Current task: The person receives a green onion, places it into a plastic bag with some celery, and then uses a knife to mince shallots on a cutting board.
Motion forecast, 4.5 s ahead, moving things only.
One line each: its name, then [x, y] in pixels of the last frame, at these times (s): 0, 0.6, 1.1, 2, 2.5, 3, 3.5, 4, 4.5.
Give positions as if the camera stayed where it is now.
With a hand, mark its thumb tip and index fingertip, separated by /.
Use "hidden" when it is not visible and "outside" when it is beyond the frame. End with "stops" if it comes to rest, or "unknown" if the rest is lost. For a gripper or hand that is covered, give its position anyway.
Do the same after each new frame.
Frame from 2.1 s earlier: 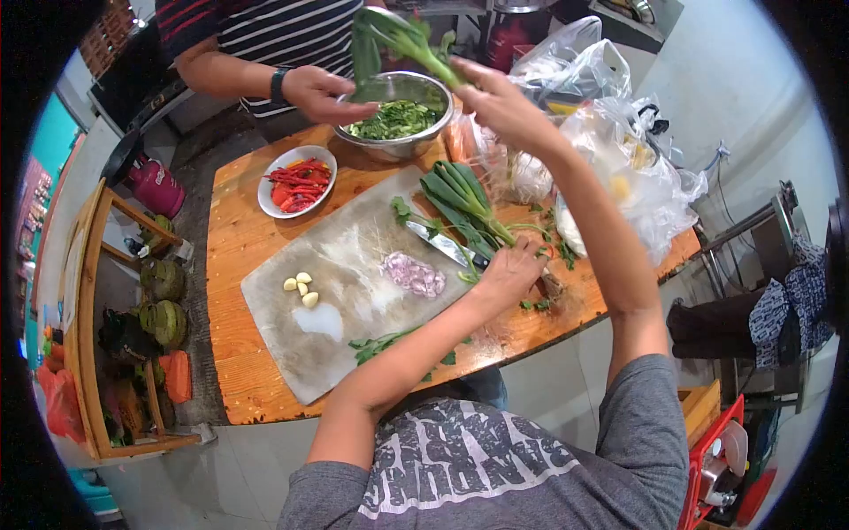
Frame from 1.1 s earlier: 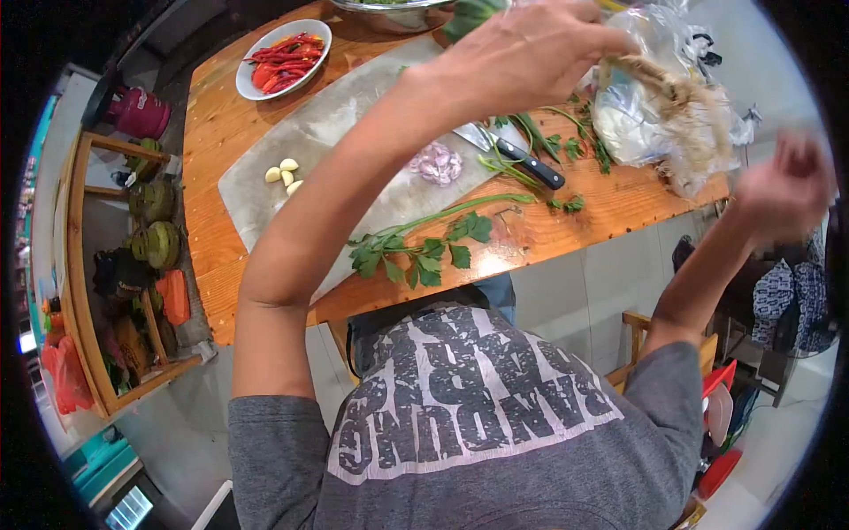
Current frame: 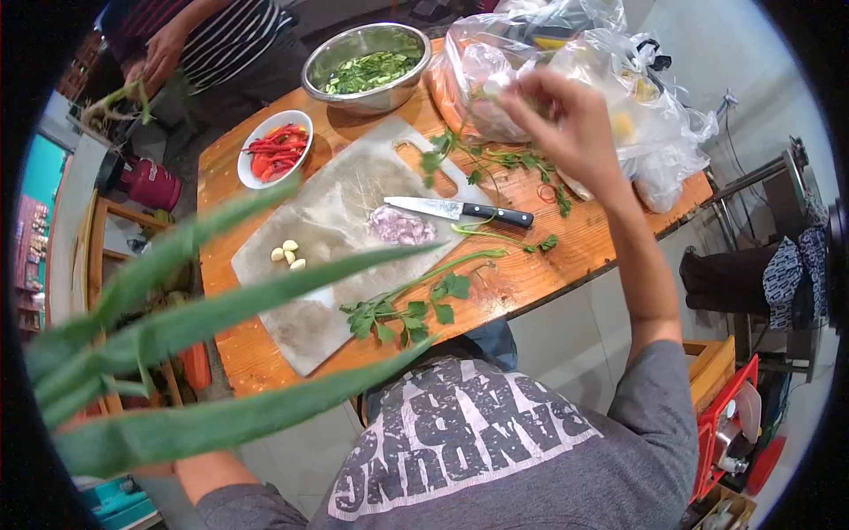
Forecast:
long green onion with roots: [119, 358] [151, 419] [175, 455] [180, 460] [185, 458] [181, 510] [171, 518] [110, 354] [395, 229]
small celery sprig: [444, 143] [409, 135] [378, 130] hidden hidden hidden hidden hidden hidden
thin celery sprig: [504, 238] [504, 238] [504, 238] [484, 234] [499, 140] [216, 160] [240, 245] [142, 223] hidden

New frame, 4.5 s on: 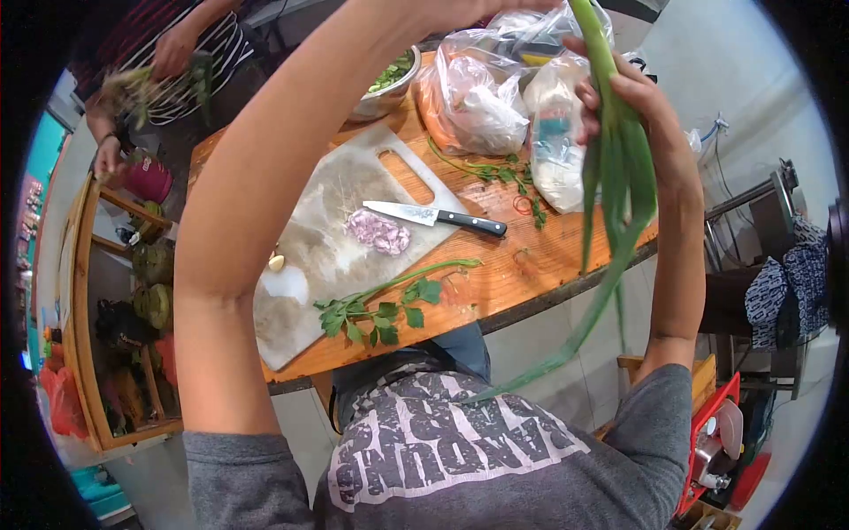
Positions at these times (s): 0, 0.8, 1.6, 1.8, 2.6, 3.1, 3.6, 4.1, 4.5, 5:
long green onion with roots: [337, 209] [623, 168] [629, 233] [652, 252] [653, 246] [649, 244] [653, 240] [648, 246] [644, 245] [639, 238]
large leafy celery stalk: [387, 294] [407, 297] [604, 270] [628, 293] [626, 290] [623, 289] stops
thin celery sprig: [501, 174] [501, 174] [501, 174] [501, 174] [492, 177] [474, 196] [515, 197] [532, 207] [531, 211] [521, 198]

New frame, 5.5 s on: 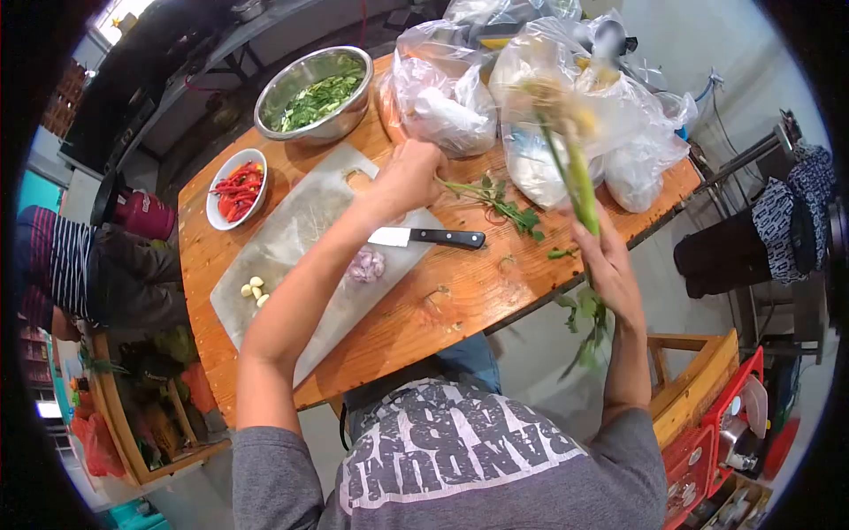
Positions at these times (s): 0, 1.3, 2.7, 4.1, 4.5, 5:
long green onion with roots: [584, 201] [521, 140] [508, 53] [487, 79] stops
large leafy celery stalk: [588, 272] [547, 179] [555, 96] [449, 61] stops
black-handled kitchen knife: [410, 236] [410, 236] [410, 236] [399, 235] [402, 223] [386, 179]
left hand: [435, 183]/[440, 177] [465, 142]/[456, 131] [409, 9]/outside [209, 262]/[200, 235] [267, 343]/[250, 322] [270, 337]/[254, 317]
right hand: [567, 224]/[558, 208] [553, 179]/[542, 155] [458, 39]/[452, 40] [436, 240]/[424, 214] [426, 239]/[419, 220] [396, 194]/[396, 168]

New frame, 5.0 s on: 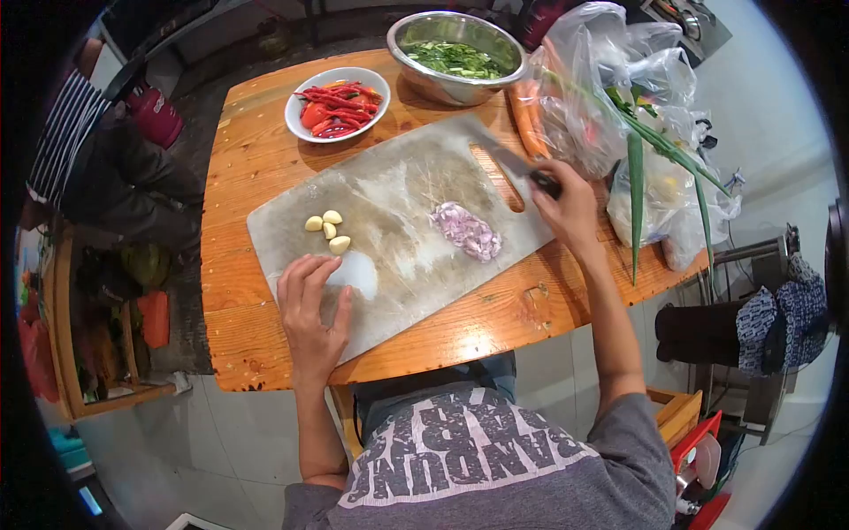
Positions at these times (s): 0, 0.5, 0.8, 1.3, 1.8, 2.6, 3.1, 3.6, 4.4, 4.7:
black-handled kitchen knife: [520, 167] [453, 142] [581, 196] [553, 216] [469, 181] [466, 203] [514, 242] [490, 233] [494, 231] [460, 253]
pile of sliced shallots: [466, 232] [466, 232] [466, 232] [466, 232] [466, 232] [469, 233] [468, 230] [467, 223] [487, 228] [487, 228]
left hand: [343, 292]/[335, 261] [324, 288]/[306, 258] [368, 348]/[291, 282] [357, 344]/[283, 275] [364, 332]/[293, 270] [365, 331]/[293, 270] [361, 332]/[291, 271] [360, 332]/[289, 272] [373, 288]/[350, 231] [400, 258]/[410, 189]
right hand: [530, 186]/[538, 162] [487, 157]/[491, 144] [593, 221]/[599, 216] [572, 246]/[570, 222] [511, 194]/[488, 172] [519, 199]/[492, 184] [554, 239]/[530, 220] [534, 233]/[508, 214] [525, 257]/[515, 225] [483, 281]/[479, 250]

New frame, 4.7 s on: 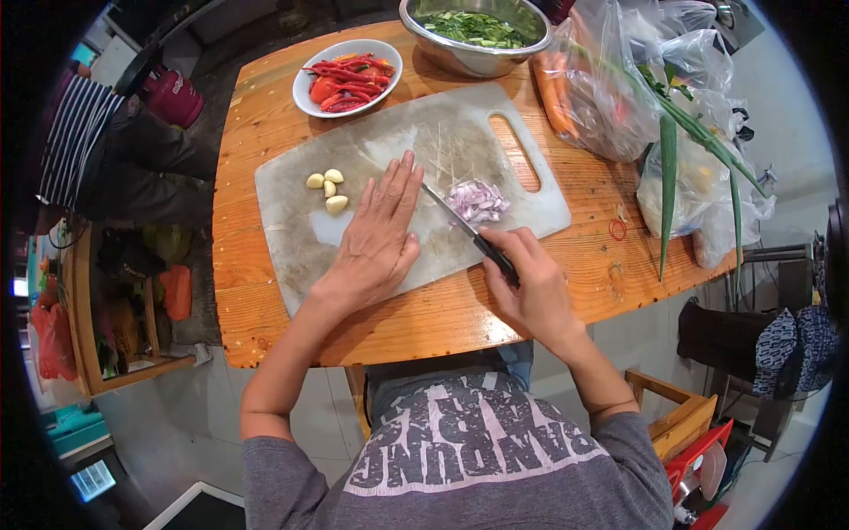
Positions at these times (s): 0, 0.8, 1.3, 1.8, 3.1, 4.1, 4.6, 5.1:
black-handled kitchen knife: [470, 232] [560, 195] [516, 248] [502, 261] [501, 242] stops
white plastic cutting board: [405, 199] [405, 203] [421, 229] stops
left hand: [405, 235]/[414, 162] [255, 156]/[257, 153] [279, 217]/[273, 182] [384, 249]/[395, 216] [413, 230]/[432, 197] [411, 232]/[430, 197] stops
right hand: [491, 264]/[487, 230] [569, 235]/[569, 219] [542, 279]/[535, 238] [530, 303]/[528, 265] [530, 281]/[528, 249] [535, 268]/[533, 239] [535, 266]/[531, 236] [534, 276]/[531, 247]

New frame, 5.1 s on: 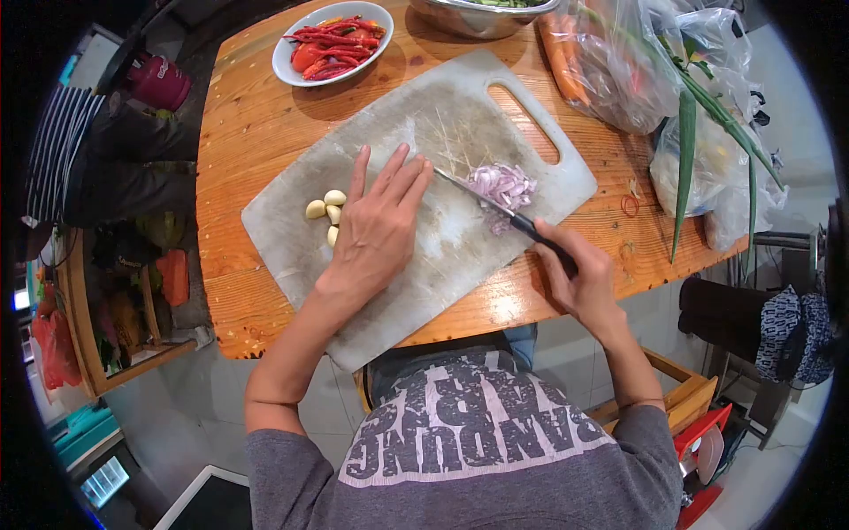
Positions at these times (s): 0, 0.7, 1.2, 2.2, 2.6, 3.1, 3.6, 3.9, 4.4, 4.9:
black-handled kitchen knife: [507, 213] [506, 222] [511, 211] [504, 239] [519, 226] [517, 219] [516, 223] [521, 213] [513, 206] [516, 195]
left hand: [402, 204]/[425, 166] [404, 207]/[427, 168] [403, 206]/[426, 167] [393, 218]/[436, 174] [397, 223]/[438, 178] [398, 223]/[439, 177] [396, 222]/[437, 175] [397, 221]/[436, 173] stops
right hand: [543, 257]/[541, 226] [542, 263]/[536, 229] [548, 247]/[543, 218] [528, 280]/[530, 250] [553, 270]/[550, 235] [552, 257]/[548, 225] [550, 259]/[547, 228] [558, 245]/[552, 218] [554, 235]/[547, 205] [570, 233]/[555, 196]

